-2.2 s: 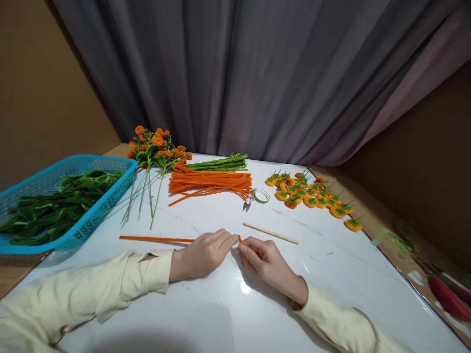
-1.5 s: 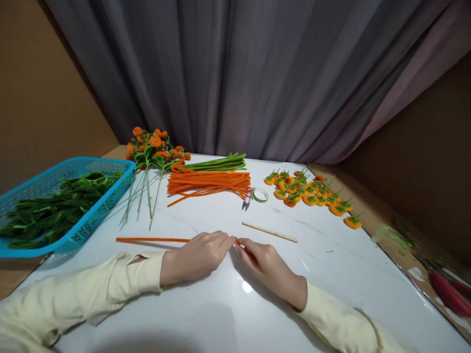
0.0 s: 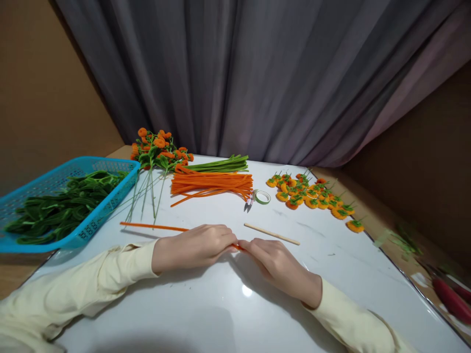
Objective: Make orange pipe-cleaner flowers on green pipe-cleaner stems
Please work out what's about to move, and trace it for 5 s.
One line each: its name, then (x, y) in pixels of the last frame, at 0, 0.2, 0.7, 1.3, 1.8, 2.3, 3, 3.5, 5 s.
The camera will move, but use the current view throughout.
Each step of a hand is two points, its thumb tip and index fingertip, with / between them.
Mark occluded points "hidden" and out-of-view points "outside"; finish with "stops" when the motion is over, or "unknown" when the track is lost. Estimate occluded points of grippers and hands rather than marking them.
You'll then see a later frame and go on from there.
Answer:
long orange pipe cleaner strand: (184, 230) (185, 229) (190, 232) (193, 237) (196, 238) (196, 237) (198, 236) (199, 237) (234, 241)
left hand: (236, 250)/(234, 252) (233, 248)/(230, 255) (236, 251)/(234, 257) (236, 252)/(235, 258) (235, 259)/(234, 265) (232, 254)/(237, 257) (226, 252)/(236, 257) (233, 256)/(239, 260) (234, 240)/(225, 249)
right hand: (253, 250)/(237, 246) (250, 251)/(238, 251) (249, 253)/(240, 250) (250, 255)/(244, 259) (242, 259)/(251, 267) (244, 254)/(250, 266) (244, 255)/(242, 262) (246, 258)/(249, 272) (238, 246)/(240, 256)

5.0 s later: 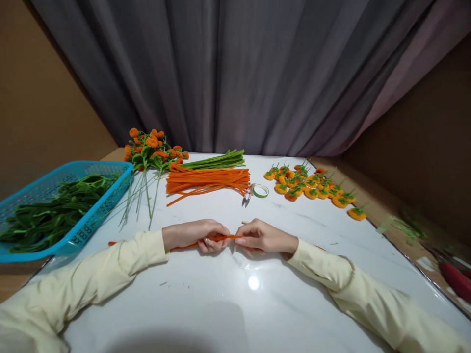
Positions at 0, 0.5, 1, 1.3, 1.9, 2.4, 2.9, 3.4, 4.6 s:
long orange pipe cleaner strand: (230, 236) (233, 243) (231, 236) (232, 235) (234, 244) (234, 251) stops
left hand: (230, 235)/(222, 245) (233, 243)/(226, 253) (231, 238)/(228, 244) (230, 236)/(230, 243) (228, 248)/(229, 254) (236, 252)/(233, 262) stops
right hand: (234, 241)/(238, 252) (238, 242)/(240, 256) (238, 237)/(235, 246) (242, 237)/(236, 244) (244, 244)/(242, 256) (239, 251)/(242, 261) stops

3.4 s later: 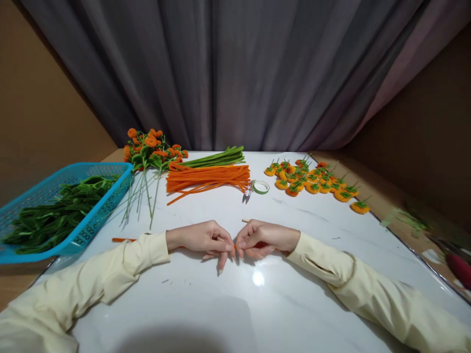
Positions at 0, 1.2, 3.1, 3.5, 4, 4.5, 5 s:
long orange pipe cleaner strand: (235, 247) (234, 246) (182, 111) (184, 125) (202, 140) (191, 172) (198, 153)
wooden stick: (245, 221) (245, 221) (245, 221) (245, 235) (237, 269) (239, 257) (238, 262)
left hand: (235, 249)/(235, 262) (235, 249)/(234, 258) (172, 145)/(191, 152) (203, 169)/(217, 176) (226, 199)/(232, 213) (234, 257)/(230, 258) (236, 261)/(226, 261)
right hand: (239, 248)/(241, 257) (239, 245)/(240, 256) (288, 240)/(284, 234) (248, 241)/(241, 242) (230, 277)/(224, 279) (227, 270)/(234, 275) (230, 275)/(245, 278)

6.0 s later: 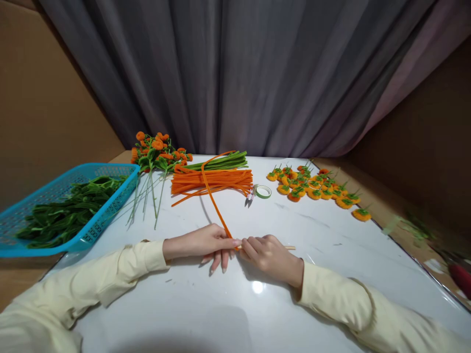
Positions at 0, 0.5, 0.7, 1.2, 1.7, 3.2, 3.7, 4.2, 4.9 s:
long orange pipe cleaner strand: (203, 171) (213, 167) (213, 169) (210, 169) (211, 166) (208, 171) stops
wooden stick: (265, 248) (249, 249) (244, 251) (240, 246) (240, 246) (284, 250) (267, 244) (266, 241) (266, 236)
left hand: (245, 243)/(231, 259) (238, 252)/(228, 259) (236, 254)/(228, 259) (234, 249)/(227, 260) (233, 250)/(226, 259) (243, 238)/(231, 249) (239, 237)/(233, 247) (239, 237)/(233, 250) (239, 233)/(238, 250)
right hand: (242, 247)/(247, 254) (240, 255)/(233, 236) (238, 258)/(235, 237) (235, 251)/(237, 236) (233, 249)/(240, 230) (242, 266)/(233, 261) (253, 243)/(239, 234) (249, 240)/(242, 226) (252, 241)/(238, 231)

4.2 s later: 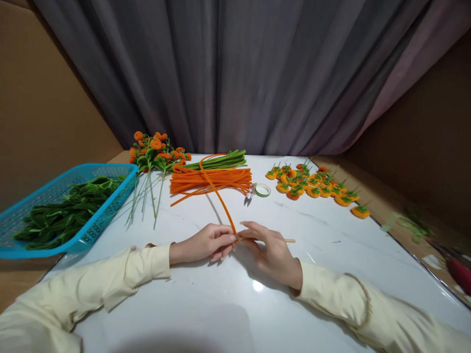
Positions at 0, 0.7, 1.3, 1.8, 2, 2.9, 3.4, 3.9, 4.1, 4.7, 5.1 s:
long orange pipe cleaner strand: (205, 174) (207, 172) (210, 178) (227, 186) (227, 189) (249, 204) (248, 210) (291, 213) (290, 215) (295, 226) (295, 229)
wooden stick: (265, 239) (265, 234) (280, 248) (284, 271) (279, 269) (249, 220) (240, 224) (238, 247) (233, 263) (273, 257) (271, 243)
left hand: (238, 236)/(232, 249) (238, 232)/(238, 249) (239, 232)/(236, 253) (243, 256)/(231, 278) (238, 265)/(230, 280) (228, 234)/(220, 238) (224, 236)/(215, 244) (224, 249)/(209, 262) (227, 266)/(211, 278) (231, 247)/(224, 254) (226, 242)/(226, 245)
right hand: (248, 239)/(241, 225) (251, 239)/(237, 229) (246, 236)/(235, 215) (241, 246)/(232, 238) (240, 252)/(229, 244) (239, 251)/(243, 260) (245, 249)/(242, 247) (248, 248)/(244, 246) (246, 252)/(242, 252) (236, 240)/(243, 256) (236, 245)/(239, 259)

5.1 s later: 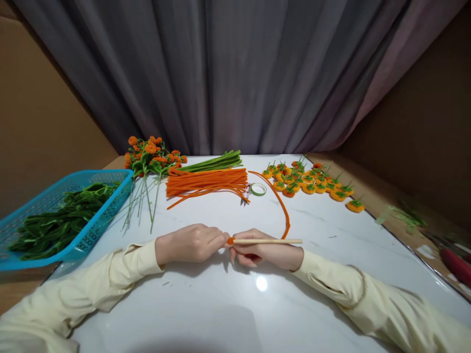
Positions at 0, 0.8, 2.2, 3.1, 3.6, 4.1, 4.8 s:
long orange pipe cleaner strand: (288, 226) (288, 233) (286, 236) (287, 239) (287, 237) (291, 237) (291, 234)
wooden stick: (265, 241) (242, 221) (270, 252) (252, 225) (238, 224) (230, 253) (270, 242)
left hand: (220, 242)/(221, 246) (223, 225)/(213, 238) (225, 246)/(218, 260) (217, 230)/(214, 242) (222, 233)/(207, 243) (221, 248)/(194, 246) (224, 244)/(214, 257)
right hand: (230, 245)/(234, 259) (229, 238)/(223, 258) (231, 243)/(239, 257) (227, 242)/(239, 261) (232, 241)/(239, 259) (244, 263)/(246, 279) (232, 249)/(245, 266)

